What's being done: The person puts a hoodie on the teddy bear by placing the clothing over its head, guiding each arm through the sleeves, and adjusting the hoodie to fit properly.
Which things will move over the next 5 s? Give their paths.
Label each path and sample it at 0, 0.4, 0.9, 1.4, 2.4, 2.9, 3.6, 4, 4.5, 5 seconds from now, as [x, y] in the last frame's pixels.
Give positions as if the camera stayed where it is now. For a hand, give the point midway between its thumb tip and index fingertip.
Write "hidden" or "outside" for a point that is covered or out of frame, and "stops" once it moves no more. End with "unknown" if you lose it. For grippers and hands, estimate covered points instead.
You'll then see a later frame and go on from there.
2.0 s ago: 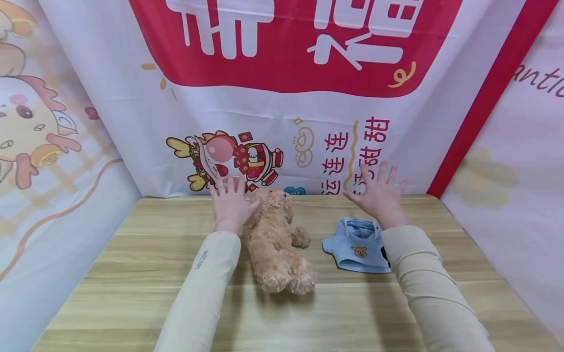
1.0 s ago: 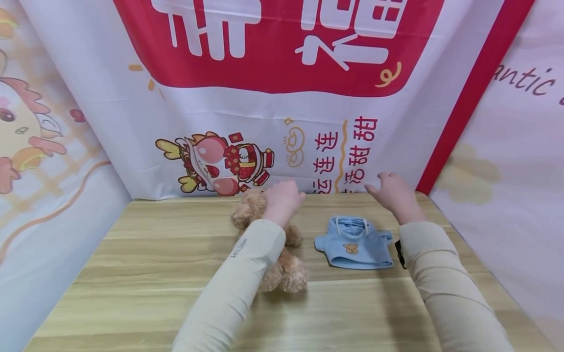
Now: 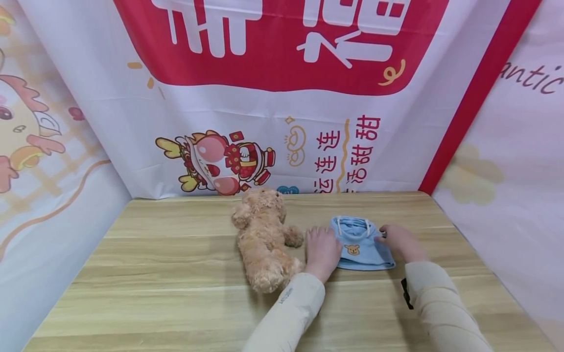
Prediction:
small light blue hoodie: [360, 244] [360, 244] [359, 250] [359, 251] [357, 245] [350, 230] [334, 190] [301, 183] [273, 209] [267, 216]
left hand: [331, 237] [331, 240] [333, 244] [331, 243] [332, 232] [324, 214] [310, 174] [277, 165] [250, 186] [244, 203]
right hand: [374, 235] [371, 238] [368, 240] [367, 240] [367, 229] [364, 212] [356, 176] [326, 170] [297, 195] [285, 216]

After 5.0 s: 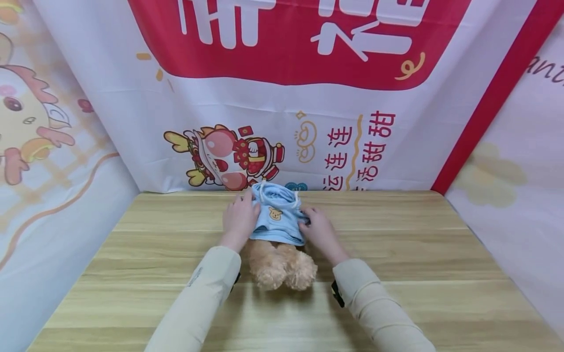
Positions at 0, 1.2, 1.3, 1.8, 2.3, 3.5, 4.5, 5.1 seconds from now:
tan teddy bear: [279, 251] [278, 250] [281, 250] [296, 252] [304, 250] [310, 251] [313, 245] [313, 245]
small light blue hoodie: [278, 214] [277, 217] [279, 216] [293, 218] [302, 218] [310, 220] [310, 218] [313, 213]
left hand: [253, 200] [251, 211] [254, 212] [267, 214] [277, 214] [284, 215] [295, 221] [298, 219]
right hand: [295, 214] [296, 218] [299, 219] [313, 219] [323, 219] [334, 216] [328, 211] [330, 202]

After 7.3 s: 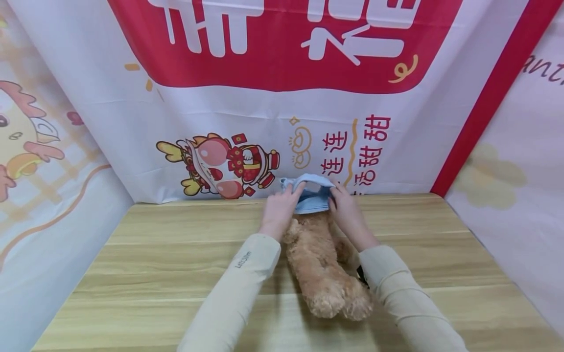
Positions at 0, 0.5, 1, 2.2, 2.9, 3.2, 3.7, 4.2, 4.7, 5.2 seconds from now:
tan teddy bear: [316, 253] [312, 257] [302, 263] [293, 262] [291, 261] [290, 261] [289, 261] stops
small light blue hoodie: [309, 194] [303, 196] [305, 196] [301, 204] [297, 201] [296, 201] [296, 201] [294, 201] [292, 203] [293, 205]
left hand: [292, 192] [287, 194] [287, 195] [281, 211] [276, 199] [272, 202] [272, 203] [275, 207] [276, 211] [274, 212]
right hand: [323, 193] [314, 196] [317, 194] [311, 202] [311, 202] [311, 202] [311, 204] [308, 208] [307, 217] [310, 214]

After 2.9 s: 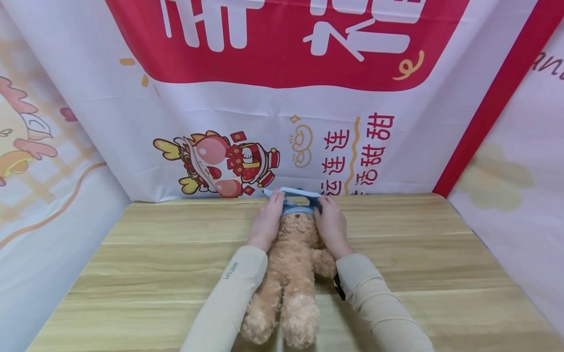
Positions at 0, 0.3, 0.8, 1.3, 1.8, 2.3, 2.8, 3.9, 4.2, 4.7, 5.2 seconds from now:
small light blue hoodie: [298, 201] [297, 201] [296, 201] [294, 200] [292, 203] [294, 205] [292, 205] [292, 207] [292, 206] [292, 207] [292, 211]
left hand: [276, 199] [272, 202] [272, 203] [275, 207] [276, 211] [274, 212] [279, 212] [286, 223] [287, 221] [285, 224] [282, 222]
right hand: [312, 203] [312, 203] [312, 204] [309, 208] [307, 218] [311, 214] [307, 221] [302, 226] [303, 227] [304, 227] [309, 229]

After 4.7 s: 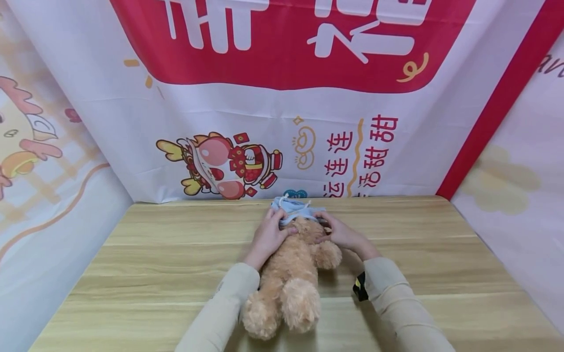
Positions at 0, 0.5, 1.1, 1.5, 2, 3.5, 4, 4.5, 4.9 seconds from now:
small light blue hoodie: [295, 209] [295, 213] [299, 217] [300, 216] [300, 217] [294, 221] stops
left hand: [288, 226] [285, 224] [287, 228] [288, 230] [290, 227] [281, 240] [282, 228] [286, 223] [291, 223]

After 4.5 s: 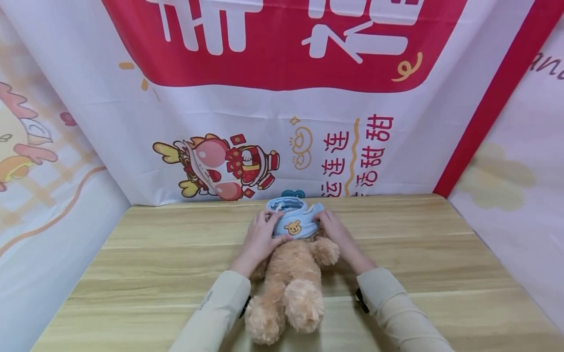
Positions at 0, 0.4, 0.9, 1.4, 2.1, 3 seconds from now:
left hand: [284, 223] [289, 223] [293, 223] [291, 223] [279, 232] [278, 235]

